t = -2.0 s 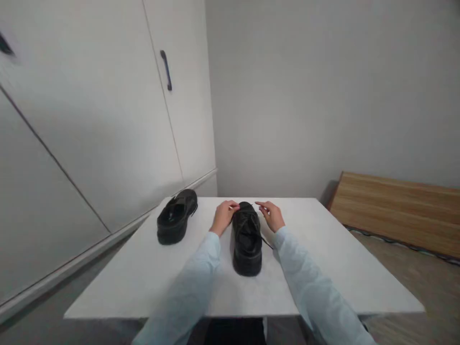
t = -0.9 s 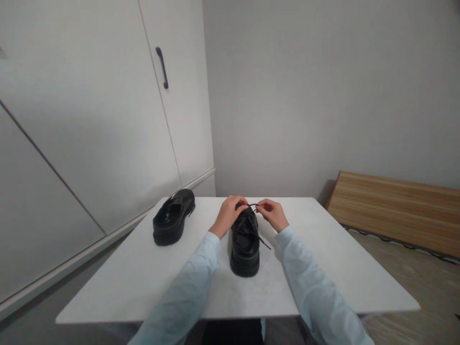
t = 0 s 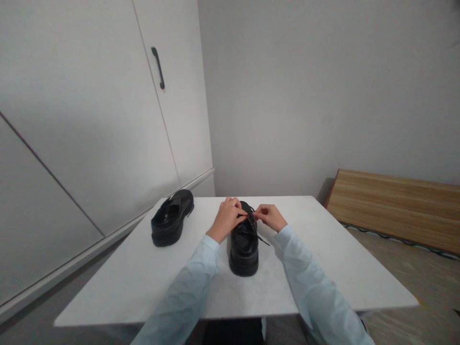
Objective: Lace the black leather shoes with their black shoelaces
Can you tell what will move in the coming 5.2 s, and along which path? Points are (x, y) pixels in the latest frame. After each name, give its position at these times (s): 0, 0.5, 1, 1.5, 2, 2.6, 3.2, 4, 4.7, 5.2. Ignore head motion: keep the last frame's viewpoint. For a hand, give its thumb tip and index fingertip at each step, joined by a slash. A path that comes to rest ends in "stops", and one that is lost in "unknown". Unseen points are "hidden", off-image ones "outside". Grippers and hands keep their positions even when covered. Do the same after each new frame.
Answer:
black shoelace: (249, 218) (249, 218) (250, 218) (250, 217) (246, 214) (245, 214) (237, 211) (242, 219) stops
left hand: (247, 218)/(248, 217) (247, 219)/(247, 218) (247, 218)/(247, 217) (247, 213)/(246, 213) (232, 197)/(233, 199) (220, 189)/(220, 192) (203, 185)/(206, 185) (239, 213)/(236, 216) (235, 219)/(237, 218) (238, 219)/(239, 213)
right hand: (252, 214)/(255, 217) (254, 216)/(253, 220) (254, 215)/(255, 219) (253, 211)/(256, 212) (259, 206)/(261, 207) (261, 210)/(261, 208) (244, 216)/(243, 216) (246, 214)/(240, 218) stops

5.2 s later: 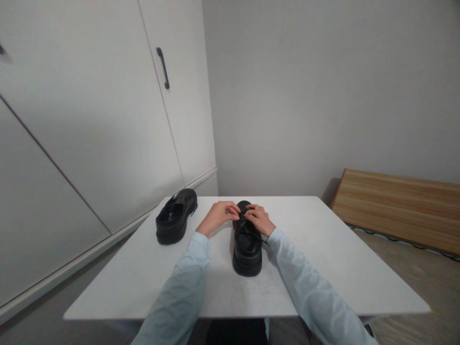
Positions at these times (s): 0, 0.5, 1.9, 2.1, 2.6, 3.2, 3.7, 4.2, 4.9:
black shoelace: (243, 218) (242, 217) (254, 214) (254, 214) (252, 219) (251, 220) (249, 224) (246, 221) (244, 222)
left hand: (240, 219)/(241, 213) (239, 210)/(238, 210) (249, 223)/(245, 219) (251, 226)/(248, 221) (250, 224)/(248, 221) (250, 223)/(249, 221) (247, 221)/(246, 222) (239, 201)/(236, 204) (240, 218)/(236, 221)
right hand: (246, 215)/(243, 220) (247, 213)/(246, 218) (291, 189)/(289, 196) (280, 191)/(279, 195) (252, 216)/(253, 207) (249, 217)/(248, 213) (249, 227)/(248, 206) (253, 229)/(247, 206) (252, 230)/(245, 208)

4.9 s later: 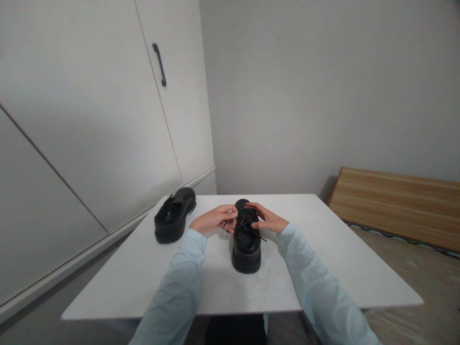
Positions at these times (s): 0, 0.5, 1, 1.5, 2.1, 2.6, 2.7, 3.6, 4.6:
left hand: (240, 215)/(236, 218) (235, 201)/(235, 207) (243, 207)/(240, 209) (239, 207)/(237, 210) (235, 208)/(234, 211) (237, 209)/(240, 209) (237, 209)/(241, 210) (243, 212)/(242, 212) (245, 211)/(243, 210)
right hand: (252, 227)/(245, 205) (253, 210)/(249, 204) (250, 208)/(251, 210) (253, 207)/(255, 209) (256, 210)/(259, 213) (254, 211)/(256, 210) (255, 211)/(255, 209) (250, 211)/(253, 214) (250, 210)/(252, 206)

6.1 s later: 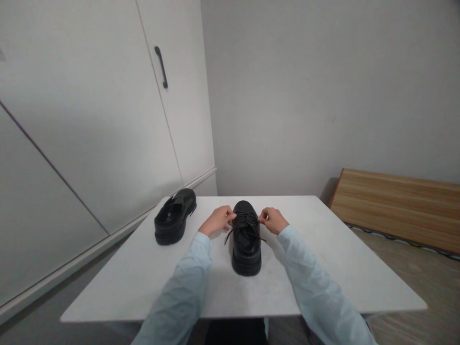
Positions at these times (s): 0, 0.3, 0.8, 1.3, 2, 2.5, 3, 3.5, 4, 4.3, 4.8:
left hand: (236, 216)/(233, 219) (237, 215)/(234, 218) (237, 216)/(242, 216) (247, 220)/(245, 218) (245, 215)/(243, 217) (241, 215)/(239, 216) (233, 217)/(239, 216) (233, 223)/(236, 223) (250, 217)/(244, 216) (249, 217)/(244, 218) (245, 213)/(243, 217)
right hand: (260, 219)/(261, 222) (259, 219)/(260, 222) (262, 220)/(255, 221) (249, 214)/(251, 213) (250, 216)/(250, 216) (252, 215)/(253, 218) (258, 218)/(262, 222) (258, 222)/(261, 225) (247, 210)/(254, 217) (247, 210)/(254, 218) (250, 210)/(257, 215)

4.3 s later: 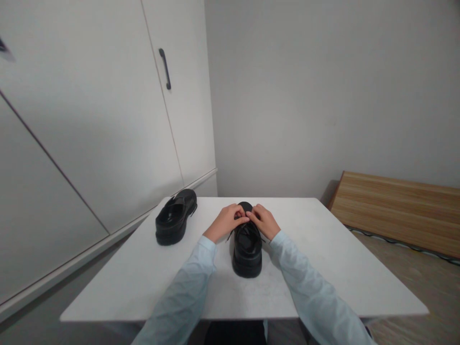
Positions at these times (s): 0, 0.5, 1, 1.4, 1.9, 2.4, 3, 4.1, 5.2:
left hand: (248, 219)/(244, 219) (245, 215)/(243, 218) (240, 215)/(236, 218) (236, 218)/(233, 221) (236, 221)/(230, 223) (236, 223)/(229, 224) (237, 220)/(231, 223) (247, 227)/(244, 224) (250, 220)/(248, 218)
right hand: (247, 212)/(253, 220) (249, 212)/(257, 217) (253, 212)/(261, 219) (253, 216)/(262, 220) (254, 219)/(264, 222) (253, 220)/(266, 222) (252, 211)/(260, 214) (253, 234)/(260, 236) (248, 214)/(251, 217)

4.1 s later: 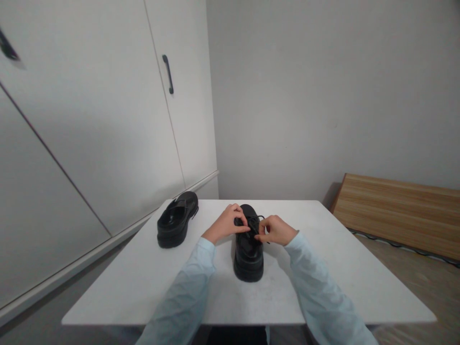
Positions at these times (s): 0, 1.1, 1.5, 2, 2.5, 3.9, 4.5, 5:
black shoelace: (252, 227) (252, 222) (252, 222) (251, 221) (252, 216) (249, 221) stops
left hand: (250, 230)/(247, 227) (254, 223)/(252, 221) (255, 225)/(250, 223) (248, 222)/(247, 220) (249, 215)/(249, 214) (240, 206)/(237, 215) (232, 209)/(229, 216) (221, 201)/(221, 209)
right hand: (257, 237)/(264, 240) (252, 217)/(255, 220) (252, 216)/(254, 219) (251, 217)/(253, 219) (256, 211)/(257, 217) (260, 213)/(258, 219) (265, 218)/(263, 224) (270, 214)/(267, 220)

